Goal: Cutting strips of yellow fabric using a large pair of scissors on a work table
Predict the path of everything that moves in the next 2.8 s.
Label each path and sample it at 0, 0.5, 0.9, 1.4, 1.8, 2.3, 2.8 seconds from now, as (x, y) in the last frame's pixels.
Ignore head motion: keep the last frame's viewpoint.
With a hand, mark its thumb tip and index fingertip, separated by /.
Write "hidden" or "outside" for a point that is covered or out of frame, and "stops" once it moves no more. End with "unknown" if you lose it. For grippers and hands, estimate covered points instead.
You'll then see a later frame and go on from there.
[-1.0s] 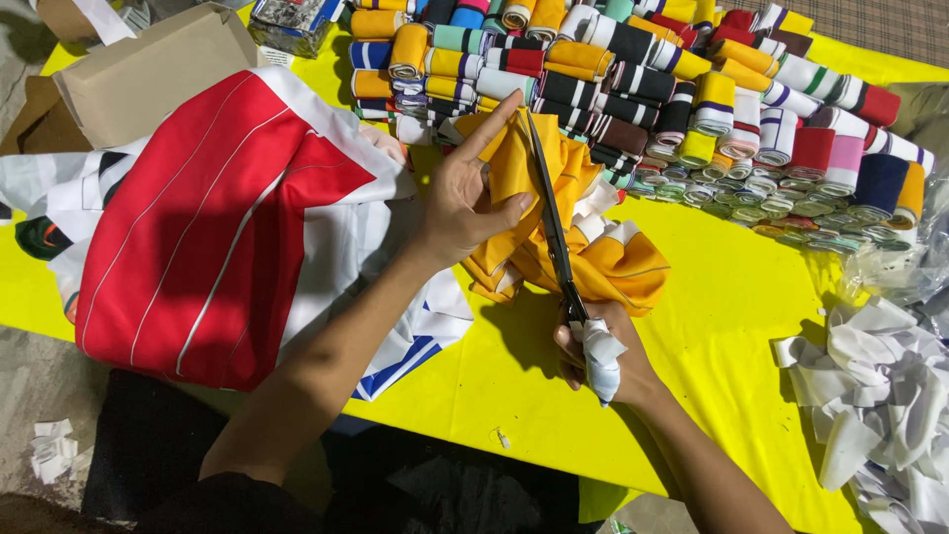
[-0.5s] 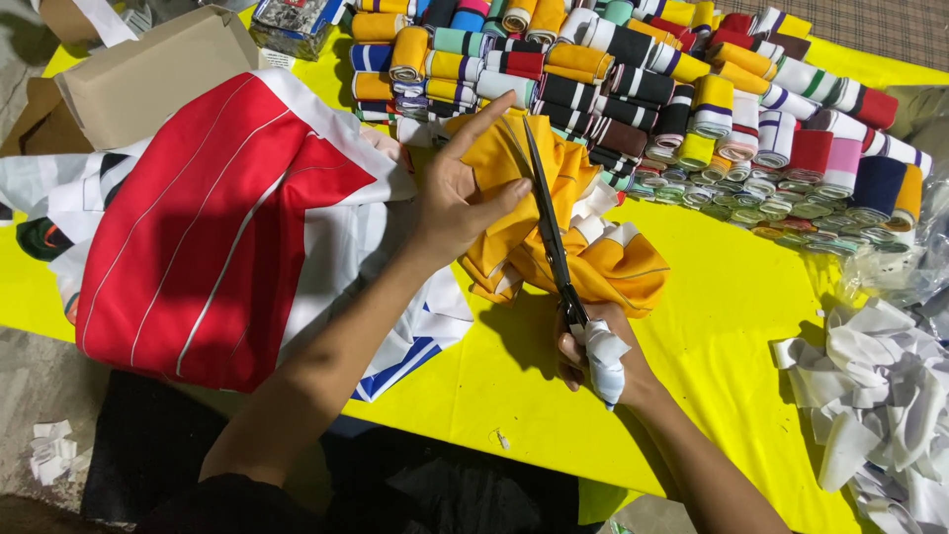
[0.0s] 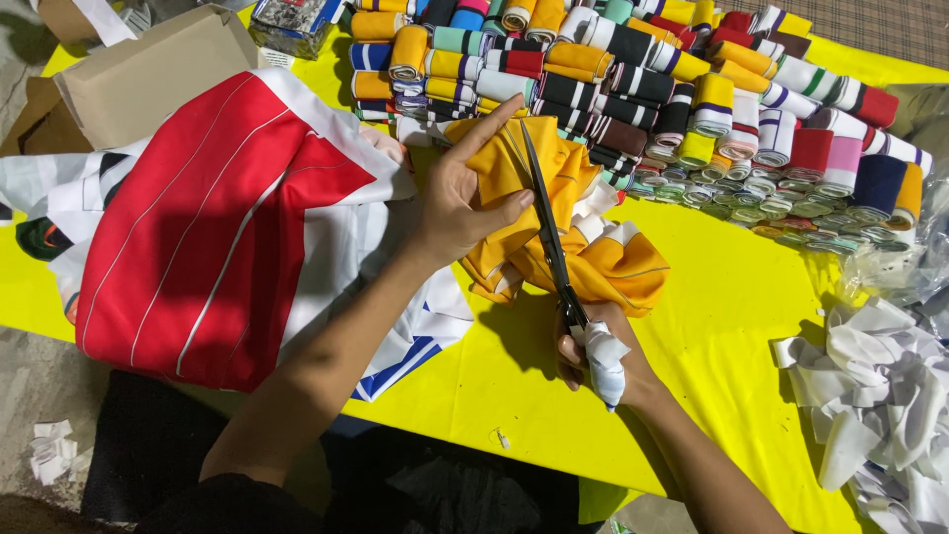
left hand: (532, 197)/(519, 102) (531, 198)/(517, 99) (520, 169)/(497, 95) (531, 187)/(511, 98) (533, 190)/(509, 95) (538, 198)/(512, 97) (540, 203)/(515, 99)

